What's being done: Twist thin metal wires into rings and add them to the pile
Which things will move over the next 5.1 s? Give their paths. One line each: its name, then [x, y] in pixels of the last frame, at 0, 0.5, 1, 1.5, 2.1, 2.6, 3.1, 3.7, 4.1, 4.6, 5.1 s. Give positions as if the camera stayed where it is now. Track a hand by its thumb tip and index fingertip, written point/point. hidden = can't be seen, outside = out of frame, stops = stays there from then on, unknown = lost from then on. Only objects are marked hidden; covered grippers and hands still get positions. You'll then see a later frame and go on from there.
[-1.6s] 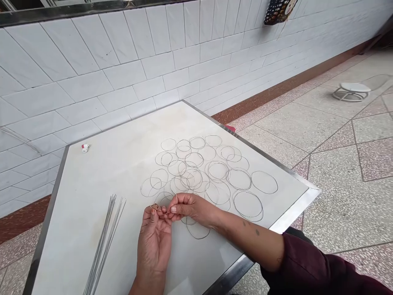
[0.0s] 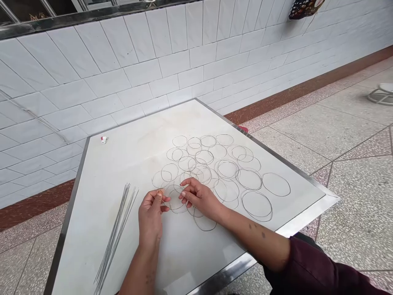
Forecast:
thin wire ring: [171, 195] [163, 188] [164, 192] [164, 192] [164, 192] hidden hidden hidden hidden hidden hidden
thin metal wire: hidden hidden hidden hidden hidden hidden [125, 252] [118, 268] outside outside outside
left hand: [162, 191]/[163, 192] [154, 191]/[152, 186] [155, 191]/[155, 183] [152, 190]/[153, 183] [119, 221]/[118, 210] outside/[111, 286] outside/[109, 278] outside outside outside outside
right hand: [181, 194]/[181, 188] [183, 193]/[181, 189] [184, 192]/[181, 189] [184, 192]/[181, 190] [183, 204]/[179, 205] [137, 224]/[130, 225] [138, 222]/[137, 230] [147, 227]/[139, 236] outside outside outside

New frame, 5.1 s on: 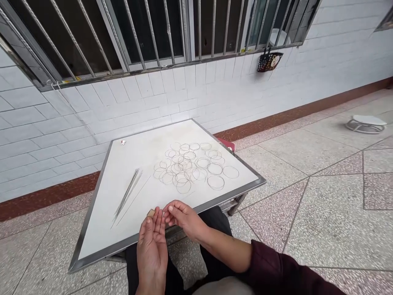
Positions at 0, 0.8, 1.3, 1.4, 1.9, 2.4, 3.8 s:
thin metal wire: [161, 216] [157, 213] [162, 205] [164, 199] [170, 184] [168, 168] [168, 169]
left hand: [150, 217]/[151, 212] [143, 212]/[144, 207] [150, 200]/[152, 194] [151, 194]/[153, 189] [163, 184]/[170, 186] [163, 168]/[167, 169] [171, 169]/[172, 175]
right hand: [168, 206]/[165, 211] [171, 205]/[165, 205] [176, 192]/[170, 188] [176, 186]/[171, 183] [178, 181]/[171, 175] [173, 169]/[169, 161] [180, 175]/[166, 166]

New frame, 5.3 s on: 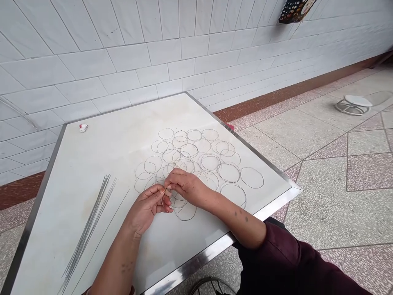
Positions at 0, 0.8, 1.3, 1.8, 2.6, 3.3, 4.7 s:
left hand: [165, 189]/[169, 195] [169, 196]/[171, 195] [167, 197]/[165, 198] [169, 196]/[169, 199] [160, 194]/[156, 199] [161, 191]/[158, 193] [155, 187]/[152, 189]
right hand: [170, 185]/[166, 190] [170, 190]/[166, 197] [169, 191]/[166, 194] [170, 191]/[167, 195] [167, 183]/[168, 184] [169, 175]/[170, 182] [167, 208]/[160, 165]

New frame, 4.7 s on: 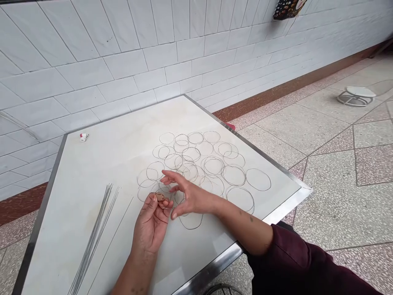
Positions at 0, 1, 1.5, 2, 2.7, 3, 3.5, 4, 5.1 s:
thin metal wire: [168, 195] [172, 195] [172, 194] [172, 195] [173, 191] stops
left hand: [159, 197]/[156, 198] [162, 199]/[164, 208] [162, 198]/[163, 205] [163, 199]/[165, 208] [161, 197]/[165, 199] [163, 198]/[166, 202] [166, 199]/[170, 202] [164, 196]/[167, 198] [164, 200]/[169, 196]
right hand: [172, 219]/[163, 173] [172, 226]/[163, 173] [171, 218]/[163, 174] [173, 219]/[163, 177] [168, 215]/[170, 165] [169, 214]/[171, 163] [170, 216]/[173, 161] [167, 212]/[178, 157] [169, 214]/[173, 158]

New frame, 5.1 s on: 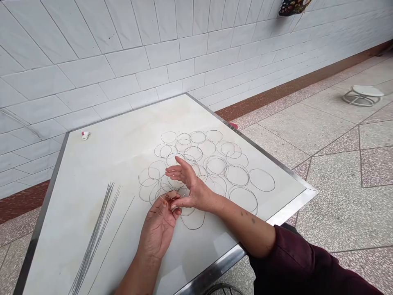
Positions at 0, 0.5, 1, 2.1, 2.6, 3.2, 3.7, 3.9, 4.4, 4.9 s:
left hand: [167, 199]/[172, 195] [162, 196]/[166, 196] [167, 197]/[166, 195] [167, 198]/[164, 197] [161, 195]/[158, 195] [160, 194]/[158, 194] [164, 196]/[163, 191] [165, 197]/[164, 195] [164, 198]/[161, 199] [161, 196]/[156, 201]
right hand: [171, 214]/[176, 157] [172, 219]/[176, 158] [172, 221]/[174, 158] [167, 213]/[169, 169] [167, 205]/[170, 180] [164, 201]/[167, 198] [168, 198]/[171, 196] [167, 198]/[170, 196] stops

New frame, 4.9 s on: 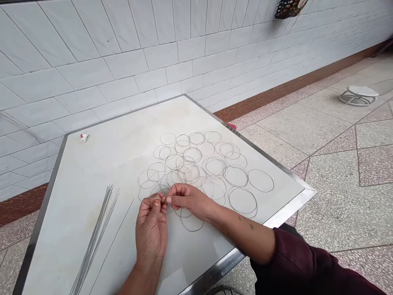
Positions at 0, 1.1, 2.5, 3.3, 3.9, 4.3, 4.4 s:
thin metal wire: [168, 192] [165, 191] [177, 197] [183, 202] [185, 206] [188, 209] [188, 209]
left hand: [160, 199]/[156, 204] [156, 199]/[152, 202] [170, 204]/[165, 207] [168, 204]/[161, 205] [172, 206]/[168, 209] [174, 207]/[171, 211] [174, 207]/[171, 211]
right hand: [165, 200]/[170, 201] [170, 196]/[175, 197] [178, 182]/[179, 188] [180, 184]/[176, 188] [178, 182]/[173, 191] [177, 188]/[178, 200] [177, 189]/[178, 200]

